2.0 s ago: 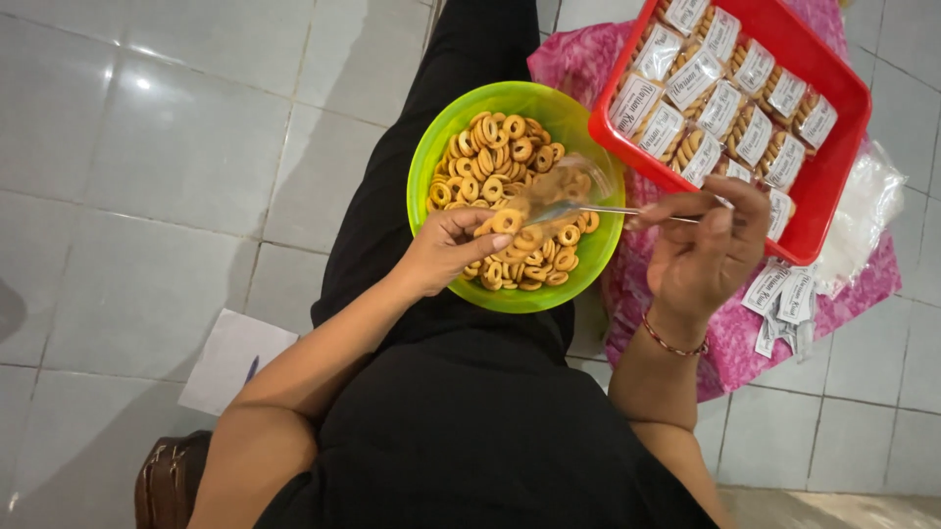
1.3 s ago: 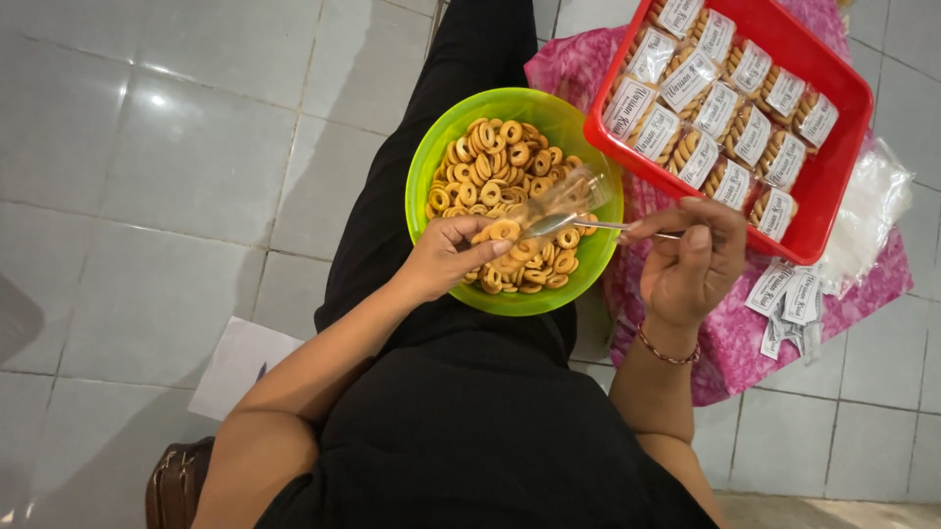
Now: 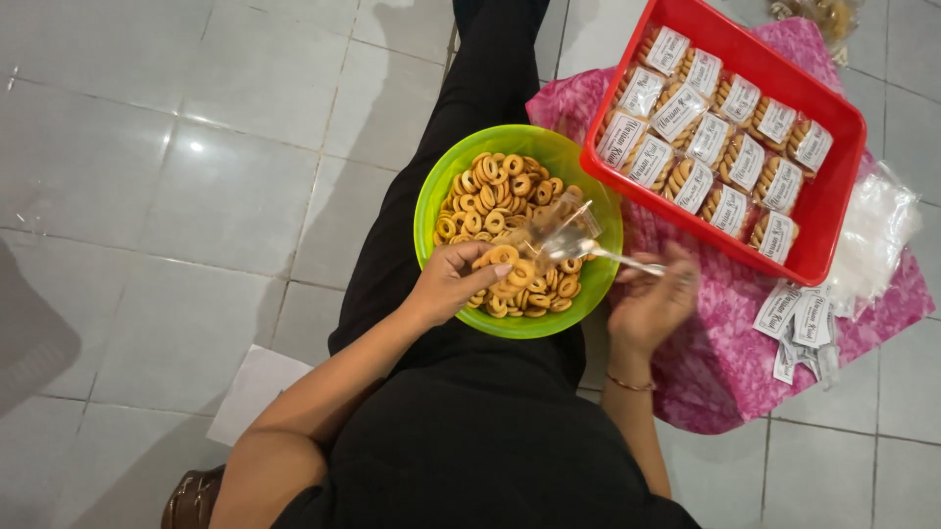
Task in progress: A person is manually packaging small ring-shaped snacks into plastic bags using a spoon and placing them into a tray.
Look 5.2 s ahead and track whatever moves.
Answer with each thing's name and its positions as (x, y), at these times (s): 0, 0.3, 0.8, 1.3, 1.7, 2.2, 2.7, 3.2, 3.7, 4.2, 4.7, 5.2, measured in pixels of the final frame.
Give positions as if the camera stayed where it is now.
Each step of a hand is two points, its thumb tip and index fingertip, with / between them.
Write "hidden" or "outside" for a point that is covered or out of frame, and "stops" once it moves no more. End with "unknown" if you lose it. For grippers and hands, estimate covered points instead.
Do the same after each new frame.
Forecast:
metal spoon: (606, 254) (588, 266) (583, 266) (586, 236) (572, 197) (584, 258) (593, 260) (700, 194) (681, 161) (628, 157) (558, 212) (578, 209)
clear plastic bag of ring snacks: (532, 245) (533, 247) (524, 226) (485, 205) (487, 207) (488, 206) (497, 208) (520, 230) (509, 229) stops
ring-shaped snack: hidden hidden hidden hidden hidden (534, 240) (535, 236) (618, 193) (604, 187) (555, 187) (494, 257) (490, 254)
left hand: (502, 272)/(506, 263) (501, 272)/(504, 262) (499, 255)/(501, 242) (468, 241)/(467, 226) (472, 244)/(471, 228) (469, 246)/(469, 233) (477, 250)/(474, 235) (487, 268)/(488, 250) (476, 267)/(478, 255) stops
right hand: (692, 265)/(678, 244) (647, 250)/(634, 238) (640, 249)/(627, 239) (650, 256)/(634, 235) (604, 230)/(588, 206) (632, 270)/(616, 250) (659, 262)/(639, 247) (819, 162)/(814, 132) (802, 106)/(778, 103) (707, 104)/(683, 86) (606, 194)/(587, 168) (606, 170)/(593, 153)

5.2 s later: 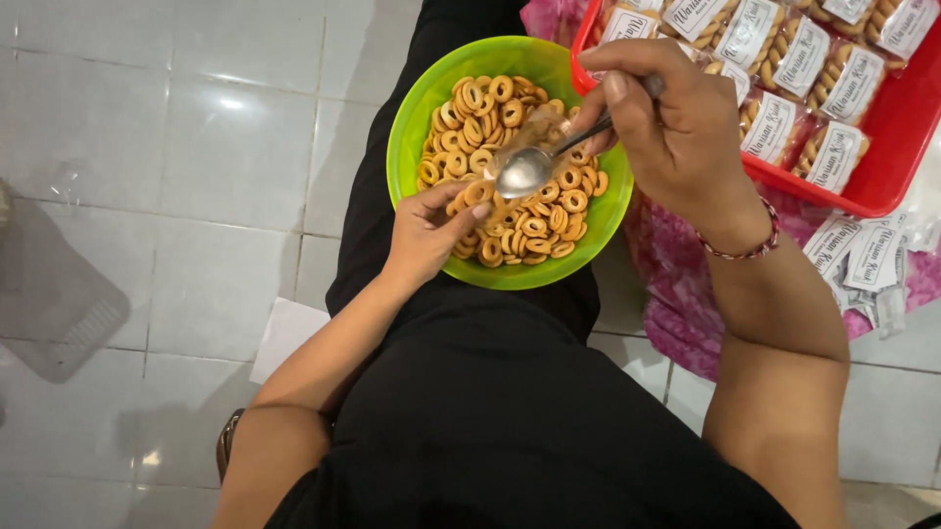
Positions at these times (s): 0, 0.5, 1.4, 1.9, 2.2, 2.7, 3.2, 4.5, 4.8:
metal spoon: (573, 140) (677, 65) (576, 106) (565, 122) (559, 125) (565, 125) (558, 134) (648, 48) (597, 102)
clear plastic bag of ring snacks: (510, 162) (505, 153) (495, 147) (463, 135) (461, 134) (463, 133) (464, 134) (504, 153) (503, 159)
ring-shaped snack: (500, 191) (498, 187) (489, 184) (464, 169) (461, 168) (465, 169) (468, 170) (505, 188) (509, 189)
ring-shaped snack: hidden hidden (524, 181) (524, 181) (524, 181) (524, 181) (526, 188) (546, 86) (507, 153)
left hand: (481, 212)/(483, 190) (469, 206)/(473, 184) (462, 201)/(464, 179) (439, 190)/(441, 172) (437, 189)/(438, 173) (440, 191)/(440, 171) (443, 191)/(443, 171) (481, 210)/(479, 184) (485, 210)/(485, 185)
right hand: (609, 82)/(591, 59) outside (582, 80)/(576, 71) (562, 97)/(558, 93) (557, 101)/(554, 106) (569, 92)/(563, 107) (562, 87)/(561, 101) outside (665, 32)/(646, 19)

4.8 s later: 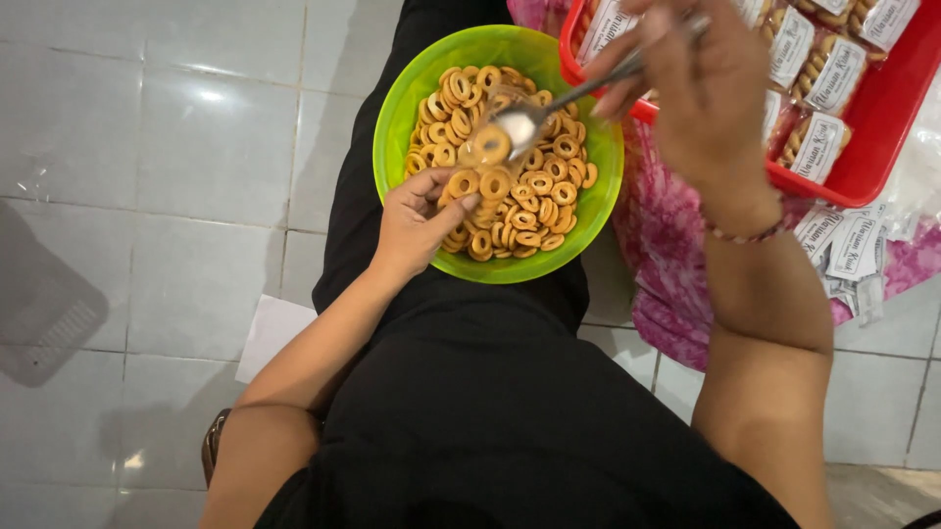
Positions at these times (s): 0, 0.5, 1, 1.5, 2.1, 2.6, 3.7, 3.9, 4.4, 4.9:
metal spoon: (581, 91) (538, 97) (530, 113) (539, 113) (541, 104) (597, 57) (524, 137) (525, 138) (537, 100) (479, 168)
clear plastic bag of ring snacks: (488, 151) (483, 156) (479, 153) (481, 155) (482, 151) (434, 138) stops
ring-shaped snack: (491, 144) (477, 181) (464, 181) (464, 181) (464, 181) (422, 169) (418, 174) stops
left hand: (471, 203)/(471, 178) (472, 211)/(477, 177) (471, 210)/(480, 183) (472, 199)/(476, 199) (472, 201)/(478, 193) (436, 184)/(438, 161) (432, 189)/(434, 171) stops
right hand: (648, 19)/(629, 6) (643, 60)/(630, 38) (613, 57)/(591, 35) (611, 65)/(587, 47) (607, 47)/(586, 27) outside (529, 105)/(518, 97) (527, 102)/(520, 105) (566, 55)/(554, 42) (485, 171)/(475, 162)

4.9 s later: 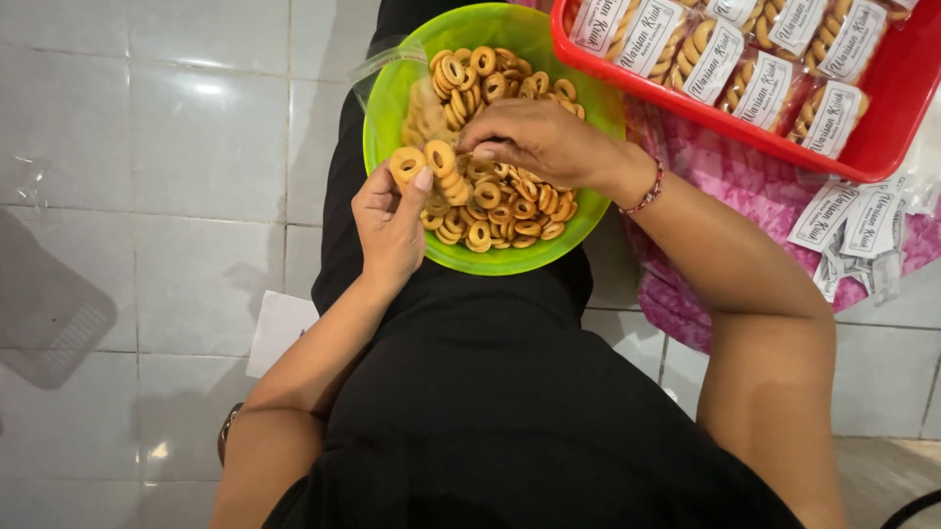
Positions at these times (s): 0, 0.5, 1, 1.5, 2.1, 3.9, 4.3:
metal spoon: (473, 153) (572, 73) (563, 87) (541, 117) (515, 110) (583, 102) hidden
clear plastic bag of ring snacks: (422, 125) (421, 125) (423, 126) (424, 125) (424, 123) (463, 136) (491, 157)
ring-shaped snack: (407, 163) (408, 163) (411, 163) (412, 163) (410, 160) (445, 168) (465, 182)
left hand: (423, 179)/(422, 159) (423, 179)/(424, 159) (424, 181)/(424, 159) (426, 179)/(427, 162) (425, 177)/(424, 157) (459, 187)/(459, 161) (475, 202)/(477, 176)
right hand: (479, 156)/(469, 147) (595, 0)/(575, 13) (566, 24)/(556, 30) (531, 61)/(530, 66) (523, 62)/(516, 63) outside/(602, 13) unknown

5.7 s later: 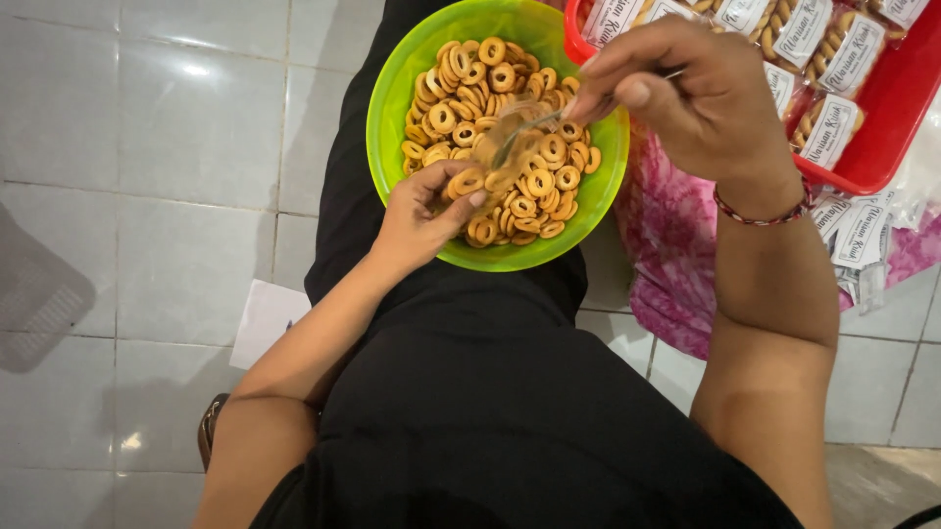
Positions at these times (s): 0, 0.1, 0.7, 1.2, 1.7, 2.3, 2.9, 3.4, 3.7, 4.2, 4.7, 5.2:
metal spoon: (557, 116) (563, 102) (566, 100) (630, 66) (507, 152) (517, 164) (544, 158) (554, 127) (563, 101) (577, 79) (583, 109) (567, 105)
clear plastic bag of ring snacks: (500, 156) (500, 153) (501, 146) (452, 116) (450, 122) (452, 121) (460, 124) (490, 136) (493, 143) (498, 159) (497, 159) (488, 158)
ring-shaped snack: (497, 175) (499, 174) (499, 176) (465, 145) (463, 147) (466, 146) (471, 149) (495, 166) hidden hidden hidden hidden
ring-shaped snack: hidden hidden hidden hidden (488, 229) (497, 232) (508, 245) (493, 191) (481, 147) (500, 156) (498, 166) (471, 170)
left hand: (479, 201)/(482, 177) (478, 199)/(482, 173) (481, 199)/(485, 170) (454, 170)/(454, 144) (451, 173)/(451, 145) (454, 172)/(453, 146) (459, 175)/(456, 147) (474, 190)/(475, 159) (478, 192)/(480, 163) (480, 203)/(486, 184) (482, 204)/(487, 185) (480, 196)/(483, 195)
right hand: (617, 90)/(599, 70) (636, 83)/(605, 58) (630, 63)/(603, 53) outside/(678, 3) (533, 99)/(515, 115) (518, 129)/(509, 150) (554, 79)/(538, 107) unknown

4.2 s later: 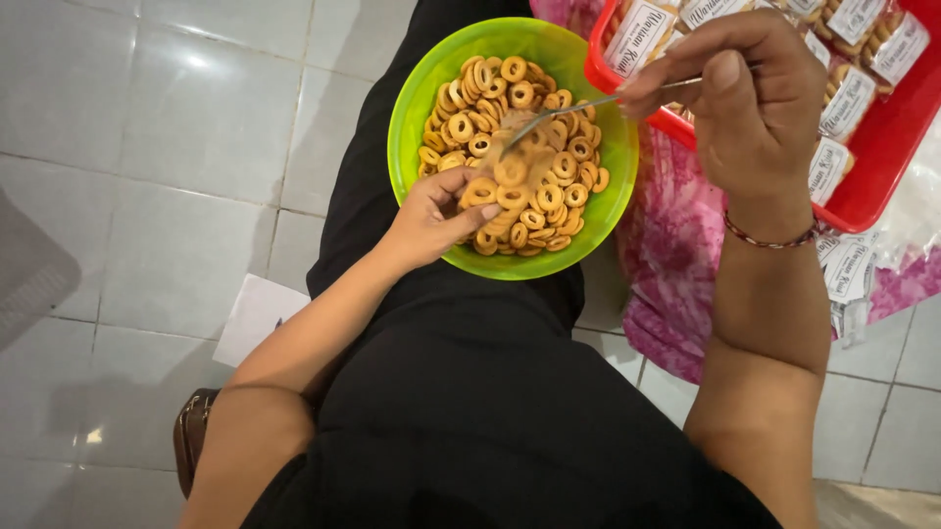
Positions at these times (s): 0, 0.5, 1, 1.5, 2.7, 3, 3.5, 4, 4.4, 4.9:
metal spoon: (600, 101) (604, 128) (588, 124) (577, 129) (580, 101) (579, 102) (575, 105) (598, 119) (577, 134) (519, 167)
clear plastic bag of ring snacks: (510, 173) (509, 173) (501, 171) (496, 168) (501, 161) (501, 161) (497, 160) (484, 141) (480, 142) (461, 106)
ring-shaped snack: (510, 170) (508, 180) (482, 182) (479, 177) (482, 180) (483, 177) (483, 175) (470, 158) (464, 160) (447, 132)
left hand: (490, 214)/(496, 196) (492, 215)/(498, 197) (491, 206)/(493, 206) (491, 207)/(490, 204) (491, 204)/(498, 192) (483, 198)/(493, 198) (483, 188)/(496, 185) (471, 174)/(486, 167) (472, 178)/(483, 171) (462, 148)/(470, 126)
right hand: (719, 69)/(690, 49) (710, 82)/(693, 52) (666, 91)/(647, 71) (644, 88)/(624, 79) (671, 41)/(644, 29) (669, 47)/(646, 32) (669, 45)/(646, 33) (695, 64)/(669, 36) (636, 100)/(625, 65) (542, 212)/(524, 189)

